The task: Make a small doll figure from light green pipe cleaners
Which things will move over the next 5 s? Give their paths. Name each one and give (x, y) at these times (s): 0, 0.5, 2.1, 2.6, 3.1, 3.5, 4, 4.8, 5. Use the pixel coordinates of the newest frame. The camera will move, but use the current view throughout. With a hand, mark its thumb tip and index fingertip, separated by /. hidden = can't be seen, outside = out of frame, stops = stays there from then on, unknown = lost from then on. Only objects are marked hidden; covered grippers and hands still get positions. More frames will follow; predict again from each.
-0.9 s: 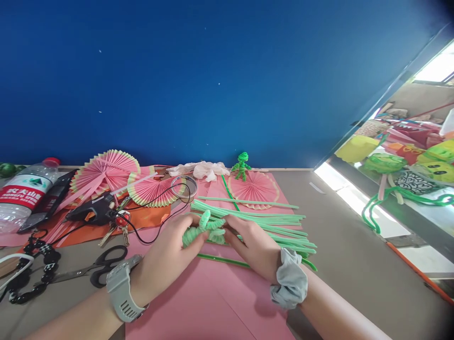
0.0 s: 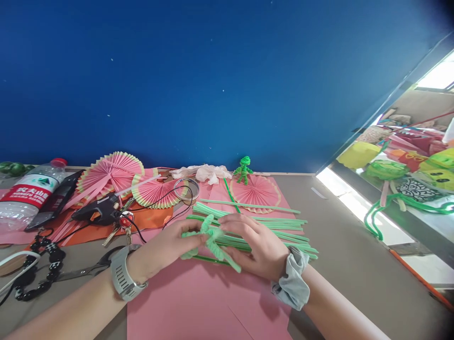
light green pipe cleaner doll: (209, 237) (205, 227) (215, 249) (212, 249) (217, 245) (219, 243) (221, 248) (209, 234) (211, 241)
left hand: (210, 233)/(216, 234) (210, 228)/(214, 226) (215, 249)/(215, 262) (212, 239)/(217, 248) (216, 244)/(224, 240) (216, 246)/(224, 239) (216, 249)/(220, 244) (210, 234)/(211, 236) (213, 242)/(216, 248)
right hand: (230, 247)/(222, 229) (222, 239)/(217, 239) (228, 235)/(223, 234) (223, 249)/(220, 237) (220, 237)/(224, 240) (222, 228)/(227, 233) (220, 230)/(226, 237) (224, 238)/(218, 243) (224, 239)/(221, 242)

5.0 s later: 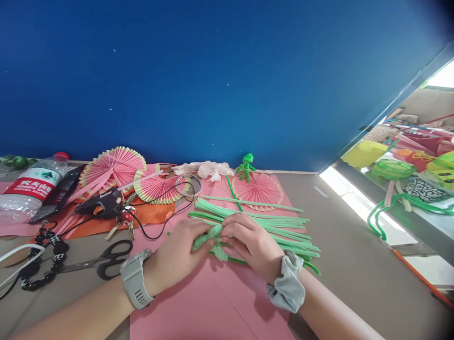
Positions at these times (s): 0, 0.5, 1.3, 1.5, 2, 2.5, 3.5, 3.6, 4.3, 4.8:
light green pipe cleaner doll: (213, 237) (212, 229) (216, 239) (217, 235) (217, 237) (211, 228) (211, 226) (211, 227) (207, 238) (210, 242)
left hand: (216, 238)/(218, 244) (210, 226)/(214, 226) (218, 235)/(223, 238) (212, 234)/(215, 232) (207, 237)/(217, 236) (210, 229)/(213, 226) (208, 227)/(213, 225) (208, 229)/(213, 227) (213, 240)/(222, 235) (212, 240)/(221, 246)
right hand: (226, 235)/(223, 239) (224, 236)/(220, 243) (226, 229)/(226, 244) (227, 231)/(223, 240) (223, 229)/(231, 243) (221, 235)/(227, 236) (222, 229)/(219, 229) (222, 228)/(220, 231) (220, 231)/(224, 242) (221, 235)/(218, 244)

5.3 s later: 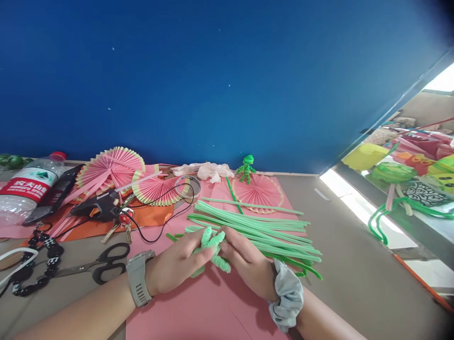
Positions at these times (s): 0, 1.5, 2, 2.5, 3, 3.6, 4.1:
light green pipe cleaner doll: (211, 248) (210, 251) (211, 240) (207, 235) stops
left hand: (214, 244)/(219, 253) (216, 247)/(216, 253) (215, 241)/(220, 241) (211, 233)/(217, 236) (209, 235)/(212, 242) (210, 236)/(216, 240) (210, 233)/(213, 241)
right hand: (221, 243)/(221, 254) (220, 240)/(216, 255) (225, 233)/(231, 249) (223, 230)/(230, 246) (224, 230)/(226, 243) (221, 234)/(220, 242) (226, 230)/(224, 235)

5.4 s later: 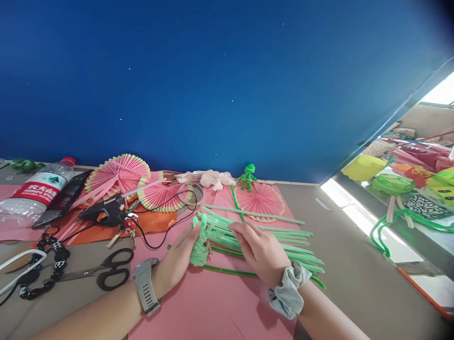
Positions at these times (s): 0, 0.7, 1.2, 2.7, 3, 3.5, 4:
light green pipe cleaner doll: hidden (206, 249) (208, 250) (215, 245) (215, 245) (220, 240) (217, 239)
right hand: (240, 236)/(229, 231) (234, 241)/(224, 244) (224, 247)/(224, 251) (228, 249)/(222, 253) (228, 244)/(223, 241) (235, 238)/(234, 243) (231, 240)/(230, 242)

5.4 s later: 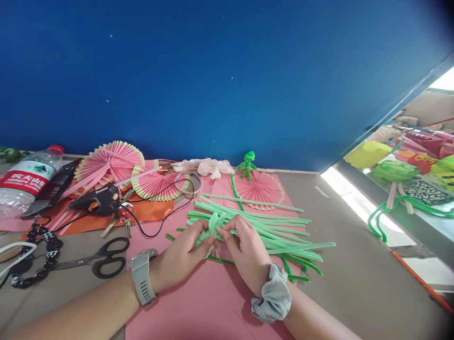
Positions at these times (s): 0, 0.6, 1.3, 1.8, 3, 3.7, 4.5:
left hand: (214, 235)/(215, 240) (213, 236)/(212, 242) (212, 236)/(214, 240) (215, 235)/(213, 241) (214, 236)/(210, 242) (214, 237)/(210, 243) (213, 238)/(208, 246)

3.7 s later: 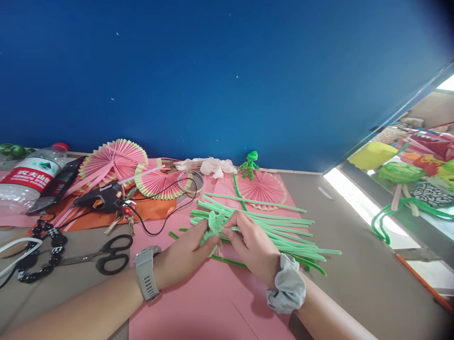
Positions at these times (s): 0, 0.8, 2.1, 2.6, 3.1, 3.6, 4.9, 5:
light green pipe cleaner: (282, 249) (280, 248) (278, 243) (284, 243) (282, 247) (284, 246) (278, 240) (277, 241)
left hand: (217, 234)/(213, 240) (216, 235)/(210, 243) (218, 232)/(221, 237) (219, 233)/(223, 238) (218, 232)/(219, 241) stops

